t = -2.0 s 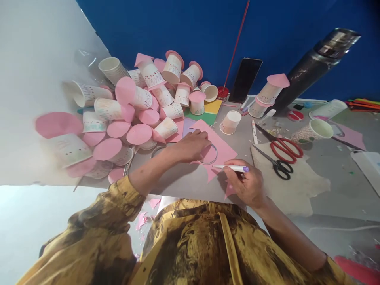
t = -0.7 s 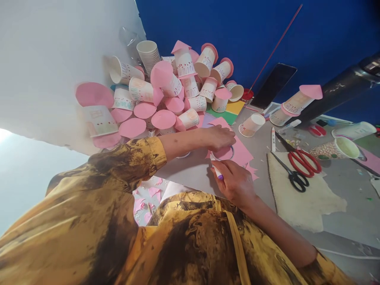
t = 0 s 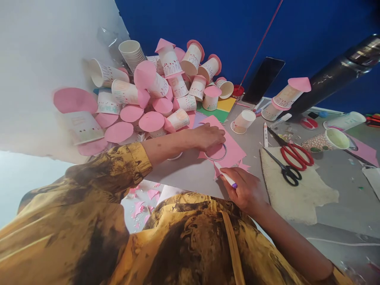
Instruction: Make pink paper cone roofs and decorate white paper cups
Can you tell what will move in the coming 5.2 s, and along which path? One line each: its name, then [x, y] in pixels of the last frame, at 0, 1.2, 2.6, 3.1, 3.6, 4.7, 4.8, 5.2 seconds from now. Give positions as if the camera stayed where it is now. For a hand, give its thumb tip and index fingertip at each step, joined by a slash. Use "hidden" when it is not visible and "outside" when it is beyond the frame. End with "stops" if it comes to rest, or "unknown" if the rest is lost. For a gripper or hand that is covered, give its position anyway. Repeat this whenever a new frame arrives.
pink paper sheet: [230, 149] [216, 139] [226, 140] [226, 140] [224, 135] [207, 119] [207, 121] [229, 111]
metal bangle ring: [216, 150] [215, 150] [216, 149] [193, 144] [194, 136] [222, 123] stops
white marker with purple end: [226, 176] [216, 131] [272, 148] [260, 131] [249, 133] stops
black-handled scissors: [284, 169] [284, 169] [284, 169] [284, 169] [284, 169] [281, 164] [277, 166] [275, 170]
left hand: [206, 144]/[216, 149] [239, 186]/[229, 160] [214, 161]/[217, 140] [195, 152]/[186, 131] [196, 145]/[188, 122] [201, 129]/[190, 119] [199, 129]/[188, 118] [207, 121]/[208, 109]
right hand: [223, 177]/[220, 172] [210, 129]/[214, 136] [265, 149]/[262, 145] [253, 147]/[254, 138] [234, 150]/[234, 144] [283, 163]/[281, 164] [289, 168]/[288, 170] [286, 175]/[284, 174]

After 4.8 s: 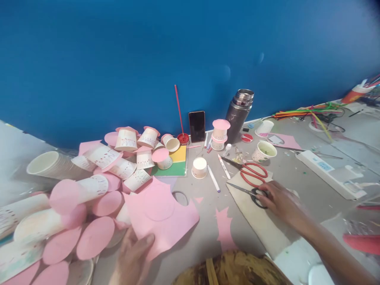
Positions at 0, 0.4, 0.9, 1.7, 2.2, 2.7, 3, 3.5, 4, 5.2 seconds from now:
pink paper sheet: [160, 215] [172, 209] [170, 211] [150, 203] [158, 210] [164, 198] [163, 197] [163, 197] [162, 197] [165, 205]
black-handled scissors: [251, 193] [251, 198] [212, 176] [209, 175] [205, 183] [200, 192] [204, 193] [202, 192] [202, 192] [195, 194]
left hand: [156, 230]/[146, 205] [156, 229]/[159, 194] [155, 223]/[165, 189] [154, 205]/[159, 189] [143, 206]/[149, 190] [159, 198]/[159, 188] [162, 197]/[162, 188] [162, 197]/[163, 189] [162, 198]/[162, 191] [154, 205]/[154, 192]
right hand: [258, 195]/[259, 194] [260, 202]/[259, 200] [210, 191]/[203, 184] [209, 179]/[205, 183] unknown

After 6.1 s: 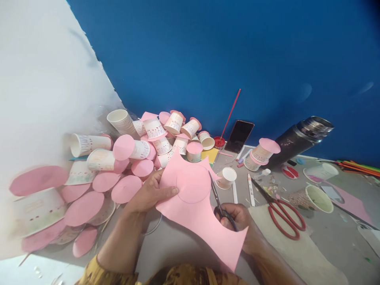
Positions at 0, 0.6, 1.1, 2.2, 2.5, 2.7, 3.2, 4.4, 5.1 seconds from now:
pink paper sheet: [194, 200] [189, 201] [186, 203] [179, 207] [178, 206] [176, 206] [175, 205] [174, 206] [181, 194]
black-handled scissors: [219, 206] [219, 208] [218, 211] [218, 216] [219, 218] [218, 219] [218, 221] [218, 223] [222, 216]
left hand: [179, 191]/[180, 178] [178, 194]/[179, 181] [174, 199]/[180, 183] [171, 202]/[179, 187] [170, 203]/[178, 188] [168, 205]/[176, 190] [167, 203]/[173, 191] [165, 205]/[172, 193] [150, 204]/[161, 181]
right hand: [217, 219]/[223, 227] [219, 221]/[222, 230] [215, 228]/[220, 231] [214, 238]/[221, 237] [214, 240]/[221, 238] [214, 240]/[221, 240] [215, 242]/[222, 242] [214, 245]/[225, 243] [222, 230]/[226, 236]

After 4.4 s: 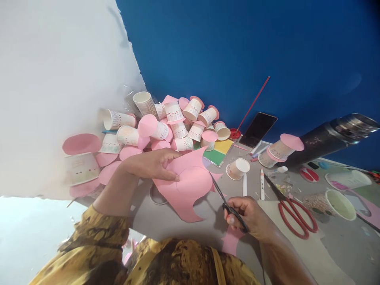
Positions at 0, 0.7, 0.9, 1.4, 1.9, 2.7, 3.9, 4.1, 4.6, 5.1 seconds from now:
pink paper sheet: [188, 182] [195, 173] [196, 175] [192, 173] [192, 173] [191, 176] stops
black-handled scissors: [227, 204] [231, 199] [231, 197] [232, 198] [231, 198] [229, 199] [228, 202] [227, 203] [226, 205] [226, 207]
left hand: [180, 179]/[187, 171] [169, 175]/[177, 159] [191, 186]/[192, 176] [192, 184]/[189, 175] [191, 187]/[181, 190] [186, 187]/[178, 188] [181, 188]/[167, 186] [180, 188]/[166, 187] [176, 188]/[165, 187] [175, 189]/[166, 187]
right hand: [221, 221]/[231, 223] [231, 210]/[232, 217] [232, 208]/[231, 216] [234, 211]/[228, 215] [232, 210]/[230, 216] [231, 214]/[229, 218] [229, 217]/[231, 221] [228, 219]/[232, 222] [225, 220]/[234, 224] [223, 224]/[231, 226]

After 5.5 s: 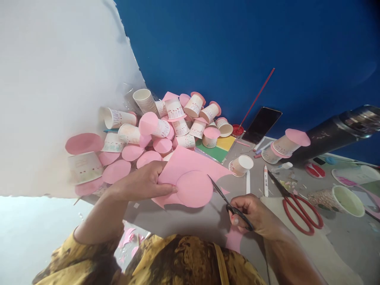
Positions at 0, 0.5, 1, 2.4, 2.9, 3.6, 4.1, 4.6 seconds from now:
pink paper sheet: [190, 176] [190, 179] [192, 182] [189, 187] [200, 173] [193, 172] stops
black-handled scissors: [229, 205] [228, 206] [228, 209] [226, 213] [230, 204] stops
left hand: [177, 187]/[168, 186] [178, 189]/[166, 187] [177, 192]/[174, 188] [175, 194]/[166, 187] [173, 198]/[176, 195] [201, 183]/[199, 170] [205, 182]/[202, 172] [205, 184]/[202, 181]
right hand: [226, 221]/[236, 224] [227, 224]/[234, 225] [228, 230]/[233, 230] [224, 230]/[234, 233] [226, 216]/[237, 221] [238, 221]/[234, 222] [234, 217]/[234, 220] [234, 218]/[234, 221]

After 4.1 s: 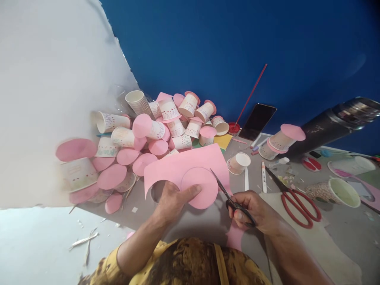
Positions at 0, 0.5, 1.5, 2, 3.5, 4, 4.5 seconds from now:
black-handled scissors: [230, 200] [230, 202] [230, 204] [229, 205] [228, 208] stops
left hand: [203, 183]/[199, 172] [202, 185]/[199, 181] [200, 187]/[197, 183] [199, 188]/[196, 184] [196, 197]/[195, 190] unknown
right hand: [233, 216]/[234, 218] [233, 218]/[233, 220] [232, 221]/[235, 222] [229, 221]/[234, 222] [230, 225]/[236, 226] [228, 228]/[235, 227] [230, 230]/[234, 230]

